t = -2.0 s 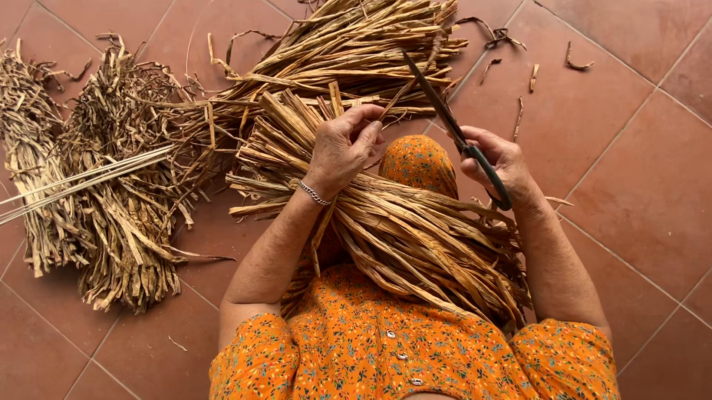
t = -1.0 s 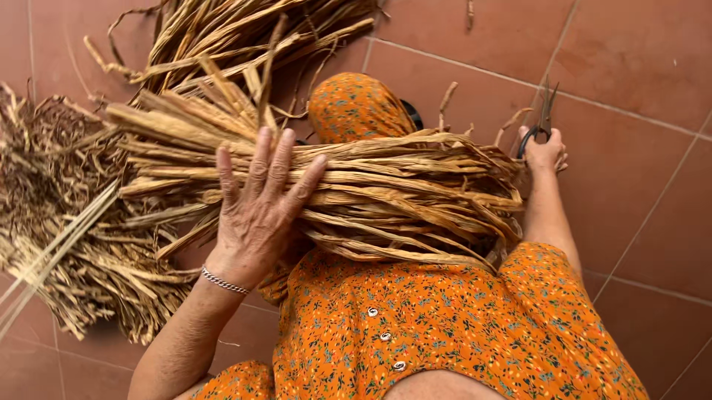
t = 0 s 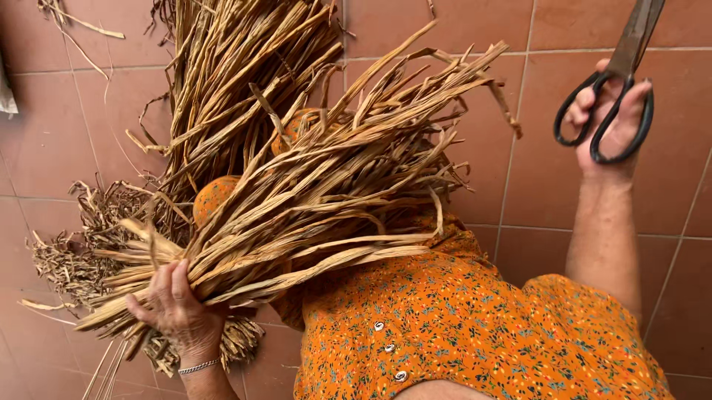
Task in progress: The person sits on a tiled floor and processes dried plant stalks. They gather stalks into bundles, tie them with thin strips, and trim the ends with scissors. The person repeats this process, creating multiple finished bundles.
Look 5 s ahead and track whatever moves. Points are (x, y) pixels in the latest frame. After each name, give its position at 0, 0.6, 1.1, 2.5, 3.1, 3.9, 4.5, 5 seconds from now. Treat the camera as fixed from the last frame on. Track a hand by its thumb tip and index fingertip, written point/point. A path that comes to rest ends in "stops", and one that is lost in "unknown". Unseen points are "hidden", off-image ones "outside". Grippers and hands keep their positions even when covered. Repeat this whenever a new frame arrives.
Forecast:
black-handled scissors: (619, 76) (500, 179) (472, 142) (493, 146) (471, 168) (490, 133) (431, 128) (462, 108)
large tied bundle of dried stalks: (306, 206) (287, 195) (281, 180) (271, 152) (278, 153) (276, 148) (282, 146) (288, 148)
left hand: (209, 273)/(179, 259) (330, 169)/(325, 131) (342, 90)/(341, 80) (256, 127)/(226, 69) (261, 127)/(238, 68) (274, 123)/(247, 65) (300, 122)/(268, 59) (286, 124)/(270, 64)
right hand: (650, 95)/(602, 80) (510, 209)/(486, 158) (465, 167)/(467, 116) (497, 171)/(489, 123) (477, 185)/(463, 150) (496, 147)/(480, 118) (422, 155)/(426, 103) (461, 130)/(456, 89)

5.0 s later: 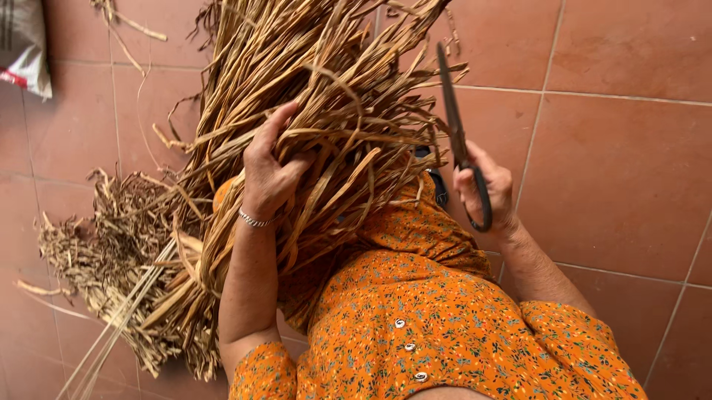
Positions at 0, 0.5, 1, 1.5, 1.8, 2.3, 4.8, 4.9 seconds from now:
black-handled scissors: (463, 156) (479, 93) (493, 85) (471, 94) (482, 91) (537, 146) (384, 176) (384, 176)
large tied bundle of dried stalks: (300, 178) (303, 178) (303, 179) (307, 168) (313, 170) (313, 163) hidden hidden
left hand: (300, 155)/(293, 103) (292, 163)/(283, 115) (296, 164)/(290, 111) (308, 156)/(301, 103) (320, 153)/(312, 102) (241, 204)/(196, 177) (258, 129)/(248, 115) (259, 132)/(250, 119)
right hand: (461, 176)/(458, 138) (496, 85)/(470, 79) (492, 87)/(483, 77) (451, 116)/(476, 71) (475, 100)/(483, 64) (518, 142)/(534, 137) unknown

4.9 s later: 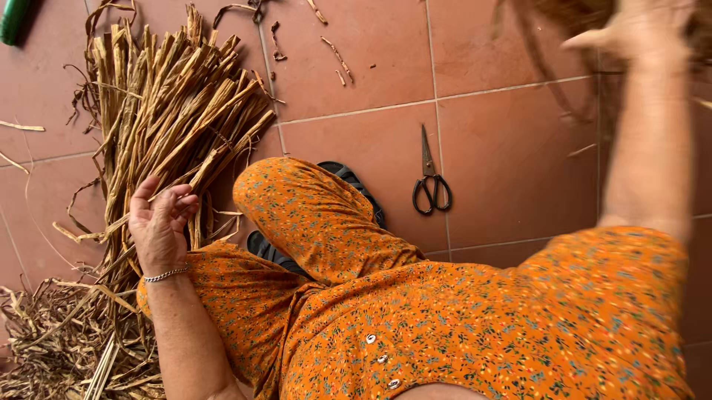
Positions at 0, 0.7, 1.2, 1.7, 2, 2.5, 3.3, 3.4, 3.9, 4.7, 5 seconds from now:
handful of long dried stalks: hidden hidden hidden (250, 168) (220, 136) (141, 111) (220, 49) (221, 49) (230, 55) (227, 53) (228, 61)
left hand: (167, 190)/(154, 178) (203, 166)/(198, 158) (248, 170)/(197, 140) (243, 172)/(235, 161) (214, 161)/(210, 150) (178, 133)/(179, 125) (216, 133)/(219, 118) (216, 133)/(218, 118) (216, 134)/(198, 108) (207, 128)/(204, 109) (214, 126)/(219, 111)

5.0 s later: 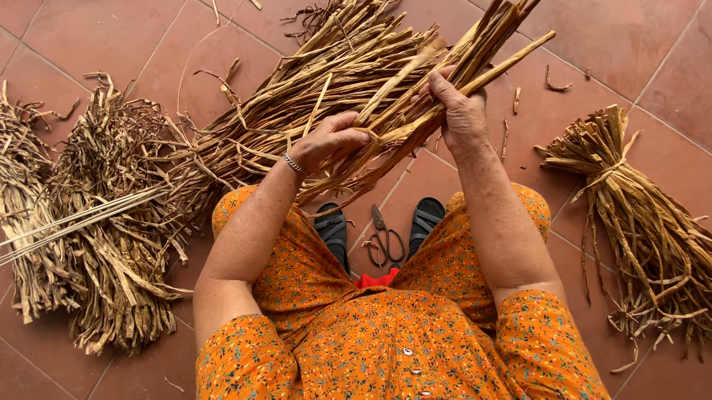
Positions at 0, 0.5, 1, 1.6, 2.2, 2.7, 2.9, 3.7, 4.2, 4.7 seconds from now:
handful of long dried stalks: (417, 109) (412, 109) (410, 103) (408, 105) (405, 106) (405, 105) (403, 103) (394, 113) (418, 120) (422, 118)
left hand: (366, 138)/(373, 129) (358, 122)/(376, 118) (378, 145)/(381, 116) (379, 130)/(381, 118) (372, 115)/(379, 106) (370, 119)/(379, 108) (368, 127)/(382, 122) (374, 64)/(376, 59) (388, 158)/(380, 158) (399, 166)/(392, 159)
right hand: (436, 75)/(440, 75) (432, 76)/(434, 75) (425, 80)/(426, 80) (423, 84)/(420, 77) (411, 93)/(401, 92) (412, 92)/(397, 84) (400, 103)/(395, 81) (392, 111)/(382, 108) (432, 83)/(422, 85) (444, 80)/(433, 82)

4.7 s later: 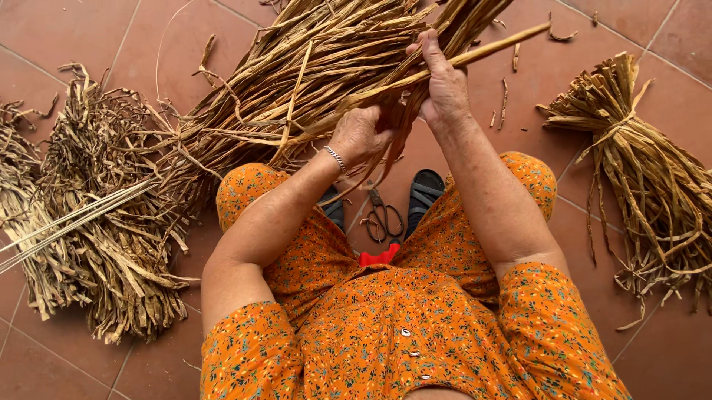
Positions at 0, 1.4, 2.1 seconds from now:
handful of long dried stalks: (414, 80) (373, 89) (383, 102)
left hand: (393, 134)/(385, 127) (401, 88)/(400, 48) (410, 109)/(408, 77)
right hand: (434, 35)/(423, 38) (447, 22)/outside (400, 38)/(380, 26)

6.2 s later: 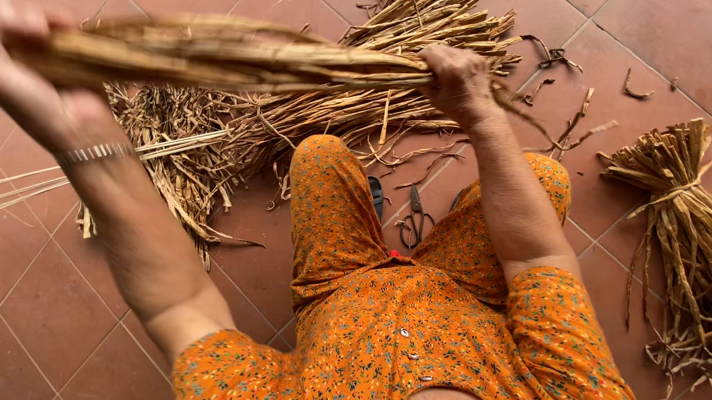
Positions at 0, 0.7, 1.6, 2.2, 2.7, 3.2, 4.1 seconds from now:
black-handled scissors: (416, 218) (416, 218) (416, 218) (560, 281) (607, 261) (604, 183) (548, 228)
handful of long dried stalks: (278, 61) (395, 170) (402, 137) (390, 126) (400, 126) (412, 145) (395, 132)
left hand: outside/(10, 41) (181, 179)/(147, 192) (420, 144)/(418, 151) (408, 116)/(412, 133) (413, 127)/(416, 138) (421, 151)/(425, 156) (407, 131)/(408, 136)
right hand: (421, 54)/(428, 63) (462, 137)/(463, 131) unknown

